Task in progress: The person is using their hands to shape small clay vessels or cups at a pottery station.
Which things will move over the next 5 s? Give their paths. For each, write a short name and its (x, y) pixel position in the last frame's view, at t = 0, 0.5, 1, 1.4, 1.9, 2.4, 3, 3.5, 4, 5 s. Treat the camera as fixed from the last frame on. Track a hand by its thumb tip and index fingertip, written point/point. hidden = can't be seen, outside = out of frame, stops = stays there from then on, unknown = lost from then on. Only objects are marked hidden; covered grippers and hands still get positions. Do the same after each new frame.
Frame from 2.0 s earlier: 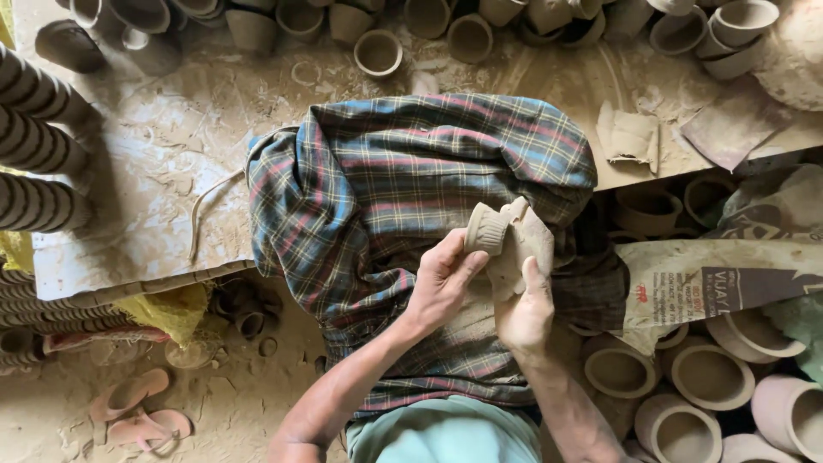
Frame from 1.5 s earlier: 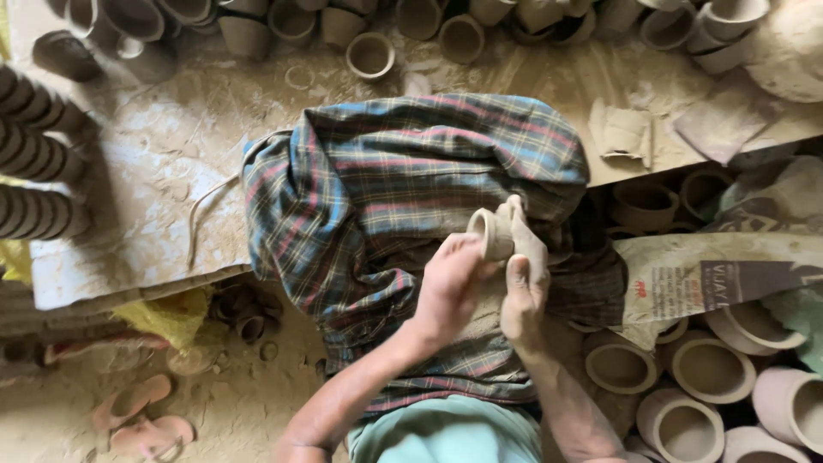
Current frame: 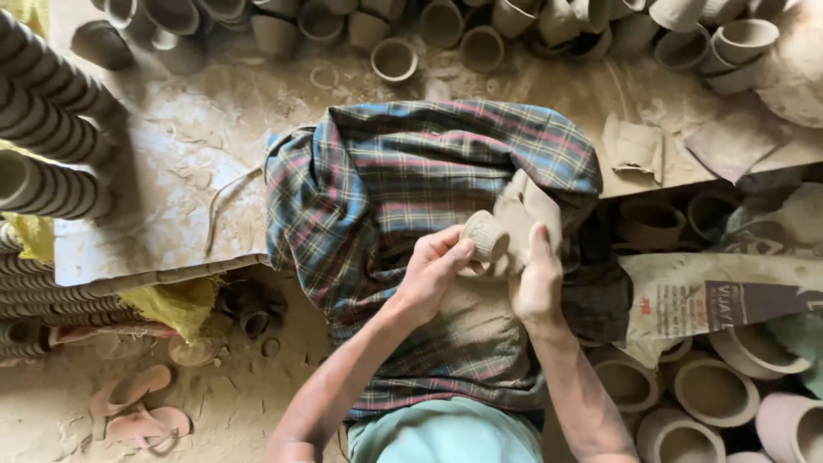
small ribbed clay cup: (485, 237) (491, 228) (483, 215) (502, 234) (495, 229) (495, 236) (488, 228) (482, 216) (491, 235) (504, 238)
worn piece of sandpaper: (523, 224) (520, 221) (513, 224) (535, 208) (534, 215) (537, 234) (529, 232) (514, 235) (526, 212) (536, 228)
left hand: (474, 242)/(489, 239) (501, 261)/(498, 270) (491, 239)/(489, 248) (498, 262)/(504, 244) (488, 254)/(492, 239) (482, 250)/(501, 245) (480, 248)/(488, 229) (492, 247)/(498, 240) (502, 269)/(509, 248) (499, 263)/(506, 252)
right hand: (541, 224)/(514, 204) (529, 230)/(513, 185) (509, 245)/(513, 194) (551, 224)/(527, 197) (556, 223)/(524, 201) (538, 258)/(540, 204) (542, 237)/(509, 210) (512, 257)/(512, 204) (532, 227)/(515, 190) (556, 242)/(523, 212)

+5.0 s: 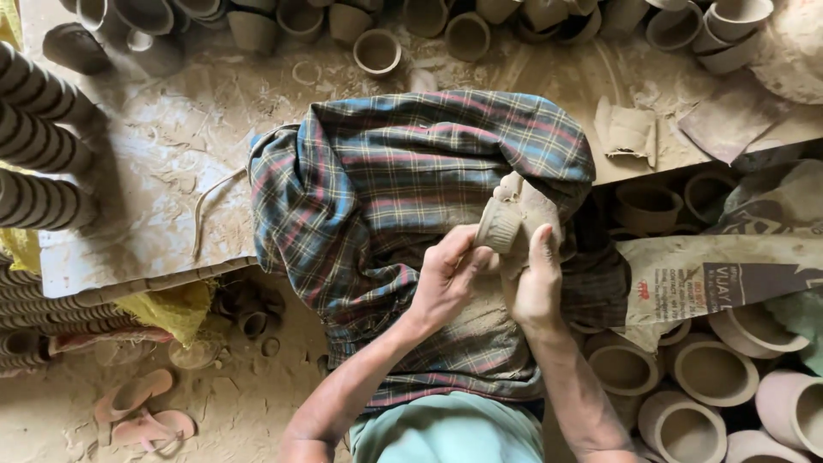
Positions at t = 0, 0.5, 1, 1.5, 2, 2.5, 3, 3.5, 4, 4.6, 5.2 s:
small ribbed clay cup: (498, 226) (498, 236) (494, 220) (504, 230) (496, 218) (490, 217) (473, 203) (496, 224) (495, 227) (498, 234) (493, 224)
worn piece of sandpaper: (531, 215) (532, 209) (529, 225) (536, 210) (528, 212) (530, 208) (502, 220) (526, 199) (536, 217) (531, 204) (523, 202)
left hand: (493, 252)/(501, 241) (509, 264)/(512, 250) (500, 253)/(508, 242) (493, 251)/(507, 243) (506, 258)/(507, 261) (474, 227)/(491, 214) (482, 227)/(485, 226) (497, 262)/(510, 245) (469, 238)/(489, 234) (507, 264)/(511, 249) (496, 246)/(498, 229)
right hand: (551, 228)/(517, 199) (543, 223)/(522, 195) (526, 248)/(525, 194) (562, 216)/(520, 185) (540, 228)/(528, 175) (557, 215)/(521, 178) (501, 245)/(500, 187) (540, 208)/(512, 173) (568, 219)/(539, 180) (529, 218)/(516, 167) (535, 216)/(516, 193)

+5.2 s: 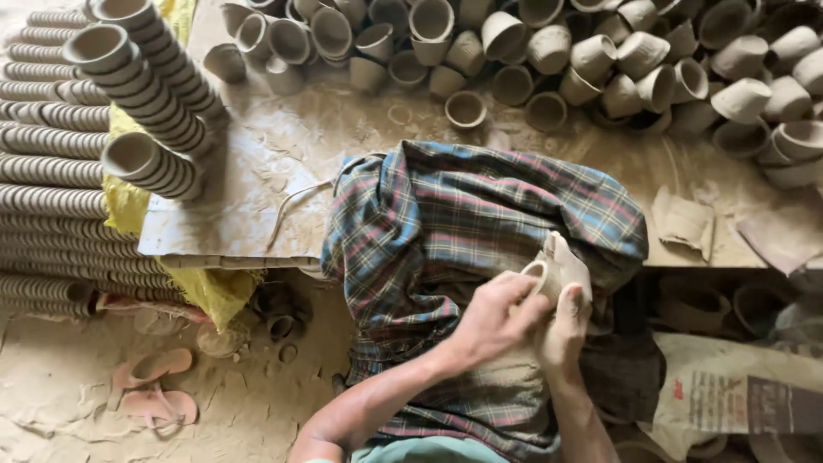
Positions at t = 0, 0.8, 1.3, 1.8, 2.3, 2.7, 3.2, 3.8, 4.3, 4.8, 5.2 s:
small ribbed clay cup: (539, 282) (531, 253) (545, 277) (547, 289) (540, 287) (544, 290) (548, 299) (543, 298) (539, 283) (539, 279) (535, 302)
worn piece of sandpaper: (567, 270) (556, 275) (581, 266) (579, 274) (566, 278) (567, 279) (577, 281) (583, 305) (548, 296) (550, 275) (568, 299)
left hand: (539, 302)/(543, 288) (534, 281)/(542, 286) (547, 308)/(553, 308) (526, 295)/(543, 293) (534, 303)/(544, 303) (541, 302)/(543, 304) (529, 296)/(546, 296) (524, 291)/(543, 295) (537, 297)/(549, 294) (530, 297)/(538, 280) (517, 301)/(538, 297)
right hand: (577, 285)/(561, 261) (550, 302)/(559, 248) (585, 287)/(583, 231) (604, 279)/(568, 248) (567, 293)/(570, 249) (572, 287)/(572, 246) (598, 292)/(568, 270) (577, 331)/(595, 290) (549, 316)/(551, 284) (554, 300)/(557, 263) (588, 302)/(562, 269)

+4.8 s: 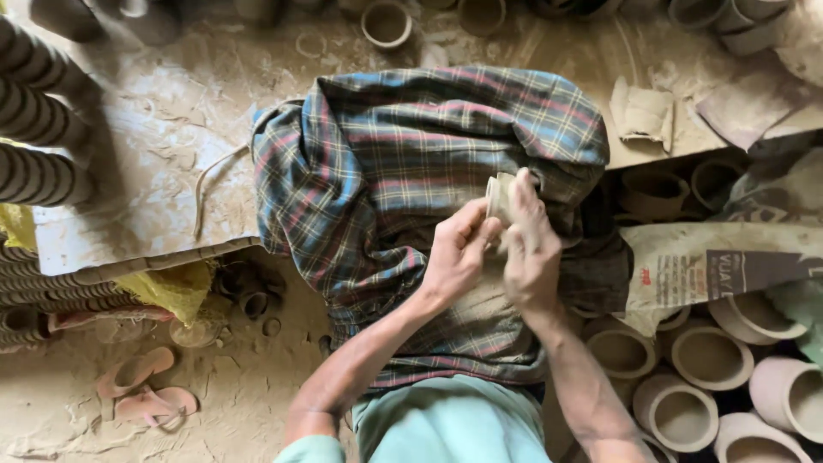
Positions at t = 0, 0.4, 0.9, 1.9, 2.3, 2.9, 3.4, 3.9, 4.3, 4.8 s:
small ribbed clay cup: (502, 202) (500, 229) (502, 210) (500, 214) (500, 206) (489, 206) (466, 186) (491, 216) (496, 206) (497, 223)
worn piece of sandpaper: (512, 197) (535, 219) (514, 201) (546, 223) (515, 214) (516, 216) (492, 189) (531, 204) (511, 203) (535, 208)
left hand: (494, 223)/(500, 204) (479, 232)/(502, 223) (500, 236)/(511, 223) (483, 219)/(503, 203) (502, 231)/(507, 207) (498, 229)/(497, 209) (475, 205)/(482, 192) (481, 226)/(494, 223) (495, 232)/(498, 228) (485, 255)/(496, 240)
right hand: (519, 224)/(518, 181) (555, 219)/(525, 187) (515, 236)/(519, 189) (560, 232)/(548, 188) (514, 226)/(521, 182) (514, 212)/(512, 176) (491, 213)/(498, 171) (557, 205)/(539, 173) (508, 246)/(518, 200) (556, 212)/(532, 182)

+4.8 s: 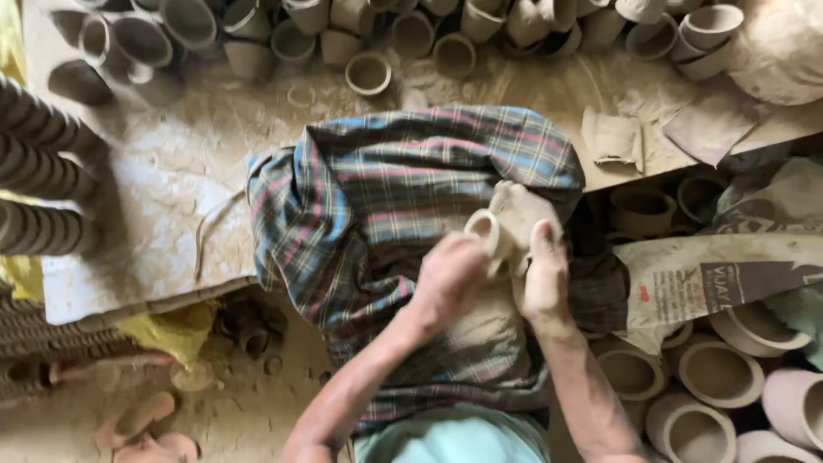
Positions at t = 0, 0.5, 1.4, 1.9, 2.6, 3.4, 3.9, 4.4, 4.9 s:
small ribbed clay cup: (486, 237) (489, 228) (490, 217) (491, 220) (478, 215) (495, 221) (486, 216) stops
worn piece of sandpaper: (522, 221) (529, 233) (507, 202) (509, 213) (505, 204) (516, 219) (507, 222) (497, 211) (504, 214)
left hand: (477, 269)/(486, 254) (479, 237)/(492, 231) (490, 236)/(487, 225) (484, 236)/(489, 231) (496, 242)/(497, 232) (486, 239)/(499, 226) (484, 235)/(485, 214) (484, 234)/(486, 215) (480, 227)/(486, 209)
right hand: (542, 224)/(519, 197) (543, 236)/(520, 201) (513, 232)/(511, 189) (517, 226)/(515, 182) (525, 216)/(505, 174) (524, 253)/(524, 194) (505, 233)/(509, 195) (507, 227)/(505, 191) (511, 233)/(509, 190)

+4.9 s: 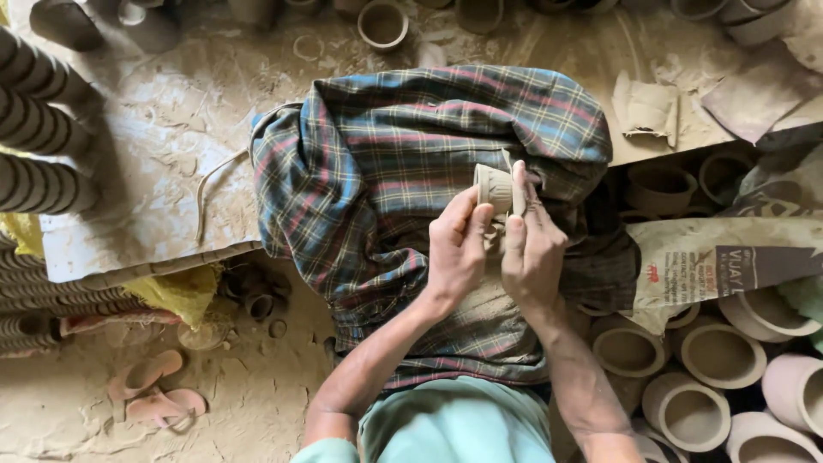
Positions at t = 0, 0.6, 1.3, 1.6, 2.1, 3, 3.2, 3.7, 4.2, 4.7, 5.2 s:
small ribbed clay cup: (494, 189) (484, 182) (473, 174) (489, 195) (480, 206) (500, 207) (509, 211) (510, 237) (500, 259) (494, 239) (497, 238)
worn piece of sandpaper: (517, 190) (510, 176) (495, 172) (504, 186) (520, 210) (535, 216) (540, 219) (550, 229) (528, 231) (523, 229) (541, 222)
left hand: (490, 204)/(497, 185) (490, 201)/(493, 179) (481, 197)/(484, 184) (483, 217)/(487, 197) (447, 196)/(476, 192) (495, 231)/(503, 215) (503, 241)/(508, 219) (510, 272)/(498, 227) (480, 223)/(507, 233) (484, 205)/(495, 221) (487, 200)/(511, 213)
right hand: (524, 211)/(523, 165) (510, 200)/(517, 162) (500, 200)/(503, 163) (521, 190)/(506, 160) (562, 199)/(523, 179) (573, 216)/(548, 177) (568, 219)/(542, 177) (585, 225)/(552, 193) (505, 273)/(512, 258) (504, 273)/(488, 263) (517, 263)/(506, 240)

